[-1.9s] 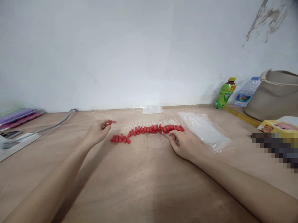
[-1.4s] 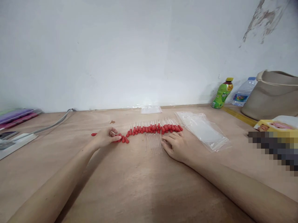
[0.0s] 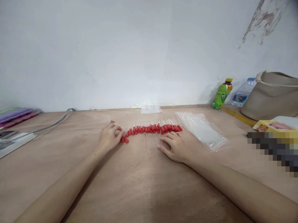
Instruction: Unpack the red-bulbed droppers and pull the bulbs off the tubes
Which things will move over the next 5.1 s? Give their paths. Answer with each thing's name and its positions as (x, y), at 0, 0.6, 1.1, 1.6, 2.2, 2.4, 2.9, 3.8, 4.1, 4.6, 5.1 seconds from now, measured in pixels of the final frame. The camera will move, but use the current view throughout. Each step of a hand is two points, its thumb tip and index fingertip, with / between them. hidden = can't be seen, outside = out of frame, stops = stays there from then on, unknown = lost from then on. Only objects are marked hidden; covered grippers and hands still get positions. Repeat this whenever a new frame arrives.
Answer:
red rubber bulb: (128, 134) (126, 126) (149, 148) (150, 150) (150, 152) (149, 153) (121, 130) (108, 135) hidden hidden hidden
clear dropper tube: (130, 126) (129, 115) (158, 147) (157, 149) (157, 151) (156, 152) (158, 137) (156, 143) hidden hidden hidden
red rubber bulb: (130, 131) (130, 131) (130, 131) (130, 131) (130, 131) (130, 131) (130, 131) (130, 131) (130, 131) (128, 124) (144, 143)
clear dropper tube: hidden hidden (130, 125) (130, 125) (130, 125) (130, 125) (130, 125) (130, 125) (130, 125) (133, 114) (155, 140)
left hand: (123, 130)/(121, 132) (125, 128)/(124, 129) (144, 150)/(148, 148) (150, 152)/(153, 148) (150, 154)/(152, 154) (148, 154)/(151, 155) (120, 134)/(125, 129) (111, 131)/(110, 134) (126, 131)/(123, 132) (129, 127)/(126, 128) (143, 144)/(141, 144)
right hand: (160, 146)/(161, 141) (161, 144)/(160, 135) (161, 146)/(158, 146) (158, 152)/(157, 149) (159, 153)/(157, 155) (159, 154)/(156, 156) (166, 140)/(161, 136) (155, 151)/(158, 143) (159, 144)/(160, 141) (163, 138)/(161, 134) (158, 147)/(155, 138)

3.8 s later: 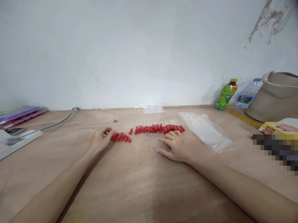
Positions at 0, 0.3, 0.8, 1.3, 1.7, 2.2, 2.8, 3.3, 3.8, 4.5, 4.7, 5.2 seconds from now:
red rubber bulb: (131, 131) (131, 131) (132, 123) (148, 142) (148, 142) (151, 146) (152, 148) (144, 141) (136, 135) (111, 133) stops
clear dropper tube: (134, 124) (134, 124) (136, 113) (158, 140) (158, 142) (157, 146) (157, 147) (156, 149) (161, 137) (163, 144) (160, 144) hidden
left hand: (114, 130)/(113, 133) (129, 131)/(126, 131) (132, 126)/(129, 127) (146, 143)/(144, 143) (147, 144)/(146, 142) (153, 146)/(156, 140) (154, 149)/(155, 148) (152, 150)/(153, 151) (135, 137)/(137, 136) (118, 133)/(114, 133) (115, 128)/(112, 132) (113, 128)/(112, 132)
right hand: (158, 150)/(161, 142) (162, 143)/(163, 140) (166, 138)/(164, 134) (161, 146)/(157, 137) (159, 142)/(158, 143) (157, 146)/(154, 142) (159, 149)/(156, 150) (160, 150)/(156, 150) (169, 139)/(165, 135) (166, 138)/(164, 137) (160, 144)/(163, 139) (158, 148)/(162, 140)

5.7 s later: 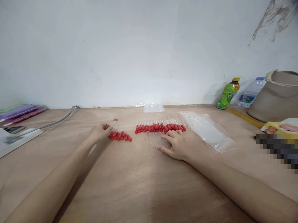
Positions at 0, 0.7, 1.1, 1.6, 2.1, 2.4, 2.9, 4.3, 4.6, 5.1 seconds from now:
red rubber bulb: (136, 131) (137, 129) (143, 133) (150, 143) (152, 147) (153, 148) (154, 150) (128, 123) (113, 123) (111, 133)
clear dropper tube: (138, 124) (139, 122) (151, 126) (160, 143) (158, 146) (158, 147) (158, 149) (163, 135) (165, 140) (162, 143)
left hand: (113, 127)/(111, 129) (138, 127)/(135, 129) (140, 137)/(140, 136) (146, 145)/(147, 143) (154, 148)/(157, 142) (155, 149)/(158, 143) (154, 150)/(157, 146) (125, 126)/(130, 122) (114, 126)/(112, 121) (116, 130)/(114, 132)
right hand: (160, 147)/(162, 138) (162, 144)/(163, 136) (164, 141)/(165, 125) (162, 144)/(158, 141) (160, 147)/(156, 144) (159, 148)/(155, 146) (160, 150)/(157, 150) (170, 138)/(166, 133) (169, 138)/(166, 138) (159, 148)/(162, 139)

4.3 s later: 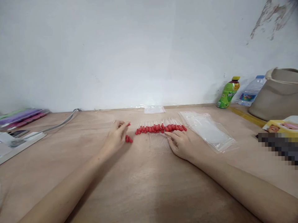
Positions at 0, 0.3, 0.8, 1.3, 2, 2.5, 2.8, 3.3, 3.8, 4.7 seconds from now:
red rubber bulb: (128, 125) (114, 125) (112, 135) hidden hidden hidden hidden hidden hidden hidden
clear dropper tube: (164, 136) (165, 141) (163, 144) hidden hidden hidden hidden hidden hidden hidden
red rubber bulb: (137, 132) (137, 132) (137, 132) (137, 132) (135, 128) (151, 143) (152, 144) (154, 147) (155, 149) (140, 135)
clear dropper tube: (140, 125) (140, 125) (140, 125) (140, 125) (139, 117) (160, 143) (161, 144) (160, 146) (160, 148) (166, 137)
left hand: (126, 128)/(130, 124) (115, 128)/(113, 123) (117, 132)/(115, 134) (123, 129)/(122, 130) (134, 130)/(133, 131) (148, 145)/(149, 144) (153, 149)/(155, 139) (156, 149)/(159, 144) (155, 150)/(157, 148) (138, 137)/(141, 135)
right hand: (170, 139)/(167, 134) (170, 139)/(167, 138) (160, 149)/(163, 140) (160, 148)/(162, 138) (166, 138)/(165, 134) (163, 147)/(160, 141) (163, 145)/(160, 145) (160, 148)/(157, 147) (162, 149)/(160, 150) (175, 138)/(171, 136)

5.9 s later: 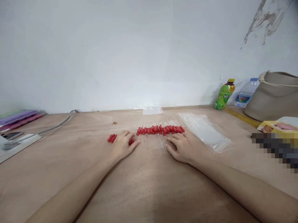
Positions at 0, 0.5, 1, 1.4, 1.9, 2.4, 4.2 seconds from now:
red rubber bulb: (138, 132) (139, 130) (136, 127) (148, 145) (152, 147) (153, 150) (129, 140)
clear dropper tube: (140, 125) (140, 124) (142, 120) (159, 145) (158, 147) (158, 150) (162, 142)
left hand: (139, 141)/(136, 138) (141, 128)/(137, 131) (134, 129)/(134, 130) (144, 147)/(144, 149) (152, 150)/(155, 145) (153, 153)/(156, 149) (133, 138)/(134, 140)
right hand: (167, 145)/(166, 139) (169, 140)/(166, 138) (171, 136)/(169, 128) (162, 149)/(158, 140) (160, 148)/(156, 146) (159, 151)/(155, 151) (165, 140)/(163, 140)

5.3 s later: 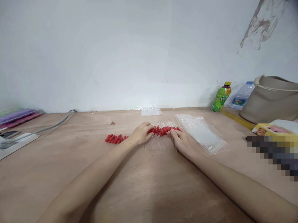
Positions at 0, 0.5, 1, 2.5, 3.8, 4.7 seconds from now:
red rubber bulb: (148, 131) (142, 133) (144, 146) (148, 153) (124, 139) hidden
clear dropper tube: hidden (149, 126) (156, 140) (154, 153) (167, 144) hidden
left hand: (153, 133)/(155, 130) (146, 134)/(147, 130) (138, 151)/(142, 149) (149, 153)/(151, 153) (127, 139)/(127, 139) (145, 133)/(143, 131)
right hand: (173, 129)/(167, 136) (170, 130)/(164, 135) (164, 139)/(162, 130) (157, 153)/(155, 154) (170, 143)/(168, 142) (170, 139)/(168, 137)

